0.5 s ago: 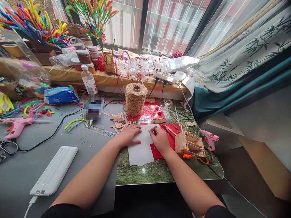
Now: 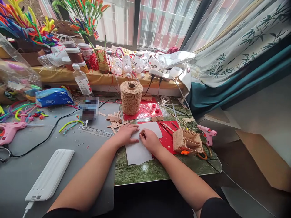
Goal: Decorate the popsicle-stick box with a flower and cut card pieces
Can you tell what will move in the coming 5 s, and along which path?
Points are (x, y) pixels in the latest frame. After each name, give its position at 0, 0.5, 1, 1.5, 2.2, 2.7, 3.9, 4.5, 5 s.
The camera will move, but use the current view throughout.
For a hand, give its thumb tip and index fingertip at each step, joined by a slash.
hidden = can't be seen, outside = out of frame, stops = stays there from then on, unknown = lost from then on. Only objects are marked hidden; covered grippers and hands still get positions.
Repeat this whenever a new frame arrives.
white notched card sheet: (139, 147) (139, 147) (139, 147) (143, 144) (123, 153) (116, 155) (144, 148) stops
wooden popsicle stick: (143, 135) (162, 131) (164, 144) (165, 147) (171, 147) (171, 148) (172, 149) (160, 161) (156, 168)
left hand: (138, 141)/(140, 131) (138, 141)/(140, 131) (138, 134)/(137, 123) (139, 138)/(136, 123) (120, 144)/(114, 138) (113, 153)/(107, 148) (141, 151)/(134, 149) (137, 153)/(140, 146) (145, 147)/(143, 148)
right hand: (141, 136)/(140, 137) (157, 134)/(157, 132) (162, 150)/(160, 150) (164, 152)/(162, 152) (169, 153)/(166, 153) (170, 154)/(167, 154) (171, 155)/(168, 154) (166, 162)/(162, 162) (162, 165)/(157, 165)

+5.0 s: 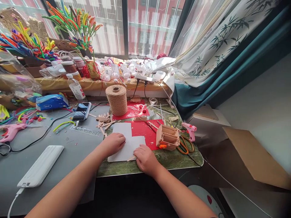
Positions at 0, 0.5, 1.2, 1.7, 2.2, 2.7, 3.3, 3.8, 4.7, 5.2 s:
wooden popsicle stick: (132, 159) (130, 157) (138, 147) (127, 130) (126, 138) (133, 144) (142, 150) hidden hidden hidden
left hand: (125, 142)/(124, 144) (125, 134)/(126, 130) (122, 147)/(126, 131) (122, 147)/(126, 131) (121, 147)/(126, 132) (121, 146)/(126, 131) (122, 145)/(127, 130) (125, 151)/(130, 139) (128, 168)/(135, 155) (126, 164)/(131, 154)
right hand: (138, 157)/(133, 156) (136, 155)/(131, 155) (136, 149)/(131, 144) (127, 133)/(124, 130) (127, 139)/(126, 138) (134, 146)/(133, 146) (144, 152)/(143, 152) (144, 153)/(144, 153) (127, 150)/(127, 146) (126, 147)/(128, 146)

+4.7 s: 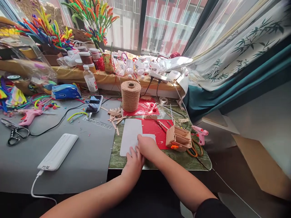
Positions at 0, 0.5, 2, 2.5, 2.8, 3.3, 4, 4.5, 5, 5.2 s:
wooden popsicle stick: hidden hidden hidden (143, 130) (148, 133) (143, 148) (149, 157) (122, 112) (115, 108) (114, 109)
left hand: (139, 163)/(145, 151) (137, 159)/(142, 150) (137, 158)/(142, 150) (136, 157)/(140, 151) (138, 166)/(140, 151) (142, 152)/(142, 147) (148, 159)/(146, 158) (115, 115)/(115, 114) (113, 114)/(114, 115) (112, 114)/(113, 114)
right hand: (139, 146)/(139, 142) (138, 142)/(139, 142) (139, 140)/(140, 140) (143, 129)/(144, 131) (148, 134)/(149, 134) (148, 149)/(147, 148) (154, 159)/(150, 158) (163, 157)/(159, 155) (157, 157)/(154, 155) (154, 158)/(152, 155)

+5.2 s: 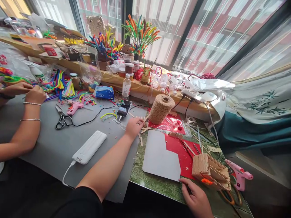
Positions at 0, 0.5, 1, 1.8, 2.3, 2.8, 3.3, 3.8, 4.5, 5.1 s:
popsicle-stick box with orange flower: (211, 173) (211, 173) (211, 173) (212, 170) (215, 170) (198, 166) (179, 161) (169, 156) (161, 139) (163, 145)
left hand: (144, 123)/(144, 123) (144, 138)/(147, 124) (149, 129)/(148, 125) (152, 132)/(150, 130) (150, 128)/(150, 124) (152, 128)/(149, 125) (189, 184)/(190, 147) (173, 172)/(174, 145) (172, 153)/(163, 131) (172, 158)/(167, 135)
right hand: (184, 186)/(180, 182) (206, 188)/(202, 183) (242, 192)/(235, 186) (239, 181)/(239, 177) (215, 182)/(254, 190) unknown

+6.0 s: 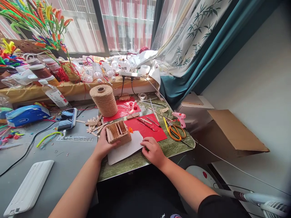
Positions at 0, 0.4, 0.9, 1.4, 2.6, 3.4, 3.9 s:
white notched card sheet: (126, 148) (124, 148) (128, 148) (129, 146) (129, 146) (129, 146) (137, 141)
popsicle-stick box with orange flower: (118, 133) (117, 133) (119, 133) (125, 133) (113, 128) (107, 126) (105, 126)
left hand: (119, 140)/(110, 124) (119, 140)/(110, 124) (122, 143)/(112, 125) (127, 144)/(115, 123) (102, 132)/(109, 122) (95, 125)/(101, 120) (91, 125)/(101, 118)
right hand: (145, 146)/(139, 143) (142, 146)/(136, 145) (150, 149)/(144, 149) (147, 154)/(143, 153) (146, 154)/(139, 150) (144, 155)/(141, 146) (158, 137)/(150, 136)

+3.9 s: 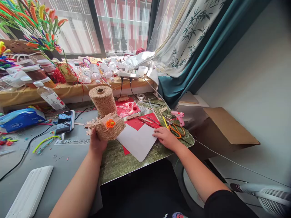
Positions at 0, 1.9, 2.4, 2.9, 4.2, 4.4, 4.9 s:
white notched card sheet: (138, 141) (137, 144) (138, 144) (137, 144) (154, 130) (150, 129) (149, 129)
popsicle-stick box with orange flower: (107, 127) hidden hidden hidden (112, 139) (110, 138) (111, 136)
right hand: (160, 136)/(153, 135) (152, 136)/(151, 132) (148, 142)/(149, 132) (158, 137)/(162, 131) (167, 129)/(176, 123) (165, 128)/(167, 125) (169, 129)/(174, 126)

